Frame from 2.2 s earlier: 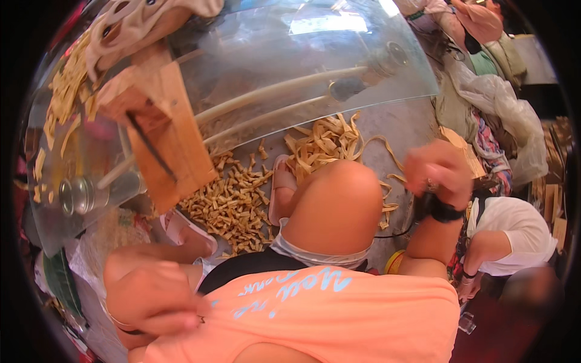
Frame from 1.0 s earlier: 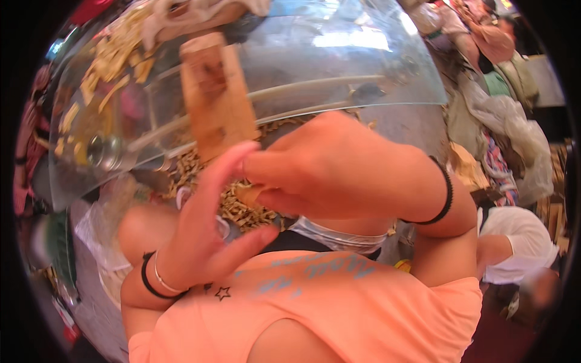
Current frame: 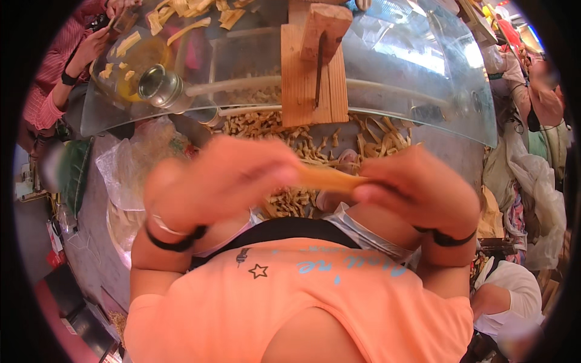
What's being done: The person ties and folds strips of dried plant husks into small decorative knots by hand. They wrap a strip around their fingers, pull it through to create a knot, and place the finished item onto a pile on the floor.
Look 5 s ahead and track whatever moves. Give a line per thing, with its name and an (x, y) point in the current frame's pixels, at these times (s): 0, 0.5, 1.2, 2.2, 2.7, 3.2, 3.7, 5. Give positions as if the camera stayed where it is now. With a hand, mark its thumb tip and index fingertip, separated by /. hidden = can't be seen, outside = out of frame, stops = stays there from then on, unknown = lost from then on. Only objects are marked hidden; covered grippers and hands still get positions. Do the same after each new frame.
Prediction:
long dried husk strip: (325, 179) (317, 171) (324, 155) (376, 141) (381, 163) (387, 167) (365, 133) (321, 179)
left hand: (283, 180)/(287, 169) (309, 188)/(307, 175) (318, 176)/(310, 166) (322, 167)/(339, 145) (317, 157)/(331, 128) (321, 162)/(322, 129) (306, 161)/(300, 148) (315, 188)/(325, 173)
right hand: (366, 197)/(376, 193) (351, 187)/(353, 177) (332, 180)/(337, 189) (347, 163)/(340, 155) (330, 151)/(338, 136) (335, 160)/(341, 138) (373, 130)/(362, 113) (337, 179)/(357, 198)

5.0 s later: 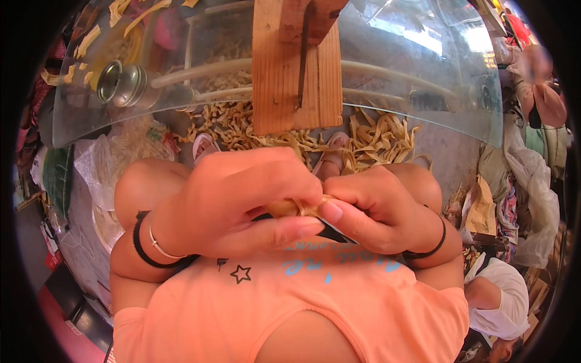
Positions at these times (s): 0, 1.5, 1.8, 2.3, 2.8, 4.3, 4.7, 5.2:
long dried husk strip: (304, 207) (315, 112) (318, 69) (286, 115) (342, 177) (381, 188) (381, 194) (368, 163)
left hand: (296, 218)/(309, 205) (276, 127)/(268, 111) (272, 79)/(265, 70) (250, 115)/(245, 98) (310, 211)/(316, 174) (320, 198)/(324, 167) (316, 206)/(316, 189) (285, 216)/(280, 181)
right hand: (324, 210)/(348, 225) (334, 114)/(339, 91) (342, 71)/(350, 61) (316, 156)/(319, 113) (395, 142)/(360, 157) (312, 193)/(330, 169) (318, 191)/(310, 151) (411, 127)/(351, 133)

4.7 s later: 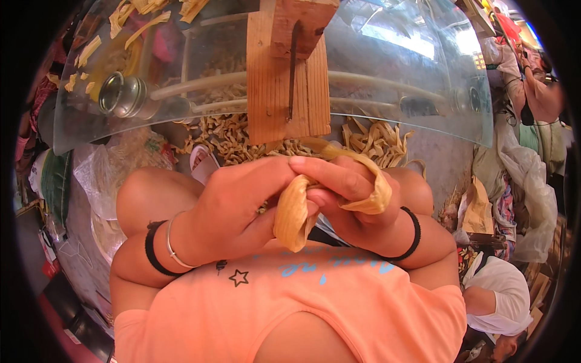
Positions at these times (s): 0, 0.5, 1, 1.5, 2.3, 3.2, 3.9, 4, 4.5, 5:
long dried husk strip: (368, 195) (354, 167) (334, 174) (306, 181) (300, 95) (318, 166) (328, 195) (334, 185) (373, 171) (378, 211)
left hand: (308, 208)/(307, 192) (280, 218)/(275, 187) (299, 195)/(305, 179) (272, 214)/(249, 149) (270, 112)/(272, 88) (286, 167)/(289, 123) (315, 208)/(312, 168) (312, 208)/(314, 179) (304, 217)/(298, 202) (298, 190)/(297, 150)
right hand: (309, 194)/(300, 158) (393, 132)/(338, 140) (402, 110)/(392, 169) (339, 146)/(331, 188) (332, 77)/(327, 80) (279, 181)/(276, 150) (300, 230)/(308, 241) (314, 196)/(302, 223) (328, 185)/(324, 173) (308, 188)/(328, 178)

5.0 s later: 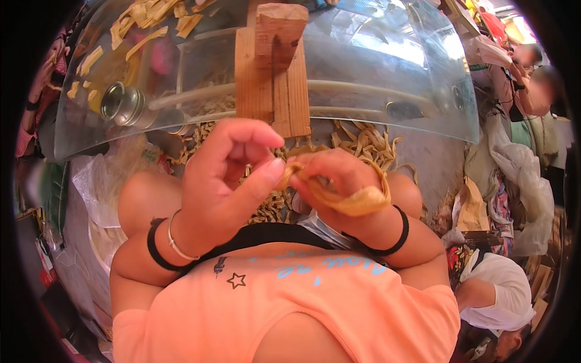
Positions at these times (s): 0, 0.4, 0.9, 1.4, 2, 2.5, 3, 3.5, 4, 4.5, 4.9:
long dried husk strip: (356, 200) (356, 192) (352, 206) (351, 191) (317, 187) (294, 169) (283, 98) (315, 92) (278, 143) (282, 234) (312, 171)
left hand: (280, 182)/(277, 146) (281, 168)/(276, 152) (297, 196)/(291, 190) (277, 200)/(271, 165) (268, 214)/(275, 195) (264, 204)/(250, 155) (252, 114)/(242, 98) (220, 87)/(222, 78) (262, 167)/(269, 124) (291, 196)/(287, 172) (287, 179)/(282, 162)
right hand: (291, 183)/(308, 172) (291, 179)/(316, 163) (294, 194)/(306, 177) (306, 182)/(319, 181) (323, 170)/(332, 201) (292, 208)/(312, 188) (301, 100)/(306, 90) (337, 84)/(314, 89) (263, 189)/(253, 160) (282, 244)/(301, 242) (288, 184)/(286, 194)

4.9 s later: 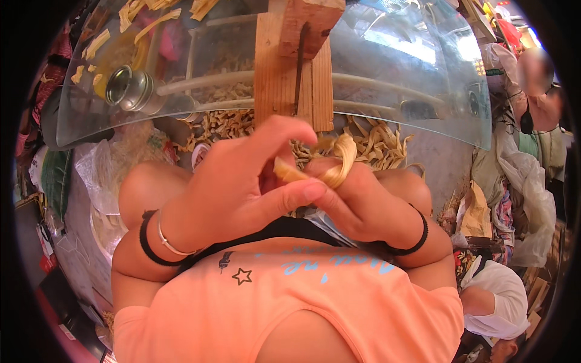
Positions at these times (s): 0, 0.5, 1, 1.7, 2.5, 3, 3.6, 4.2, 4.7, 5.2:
long dried husk strip: (334, 171) (357, 159) (368, 181) (341, 174) (324, 172) (329, 177) (323, 84) (385, 129) (341, 164) (386, 179)
left hand: (309, 178)/(303, 158) (285, 179)/(291, 152) (304, 177)/(301, 162) (311, 206)/(294, 147) (274, 191)/(280, 175) (302, 199)/(308, 160) (258, 84)/(254, 76) (304, 223)/(304, 161) (317, 189)/(311, 154) (302, 195)/(311, 156)
right hand: (308, 183)/(304, 192) (322, 176)/(310, 163) (312, 170)/(319, 151) (338, 163)/(323, 135) (397, 112)/(385, 165) (311, 208)/(317, 142) (330, 89)/(336, 75) (377, 151)/(342, 147) (326, 184)/(306, 197) (313, 206)/(323, 180)

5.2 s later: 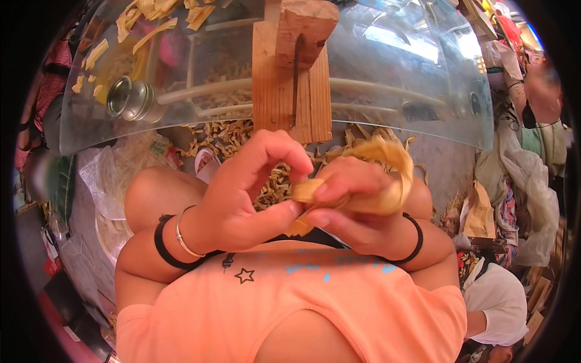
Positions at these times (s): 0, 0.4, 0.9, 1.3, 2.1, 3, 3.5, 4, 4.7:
long dried husk strip: (381, 191) (364, 201) (362, 202) (367, 186) (366, 180) (334, 186) (312, 174) (329, 168) (332, 98)
left hand: (299, 206)/(307, 169) (293, 185)/(308, 160) (279, 191)/(286, 178) (300, 208)/(302, 160) (310, 228)/(305, 185) (275, 210)/(278, 196) (287, 207)/(265, 165) (302, 182)/(298, 162) (248, 100)/(239, 92)
right hand: (309, 217)/(318, 193) (312, 191)/(318, 179) (306, 192)/(310, 178) (311, 182)/(324, 188) (318, 185)/(334, 198) (373, 148)/(362, 184) (333, 171)/(317, 185) (315, 178)/(315, 146) (347, 88)/(342, 87)

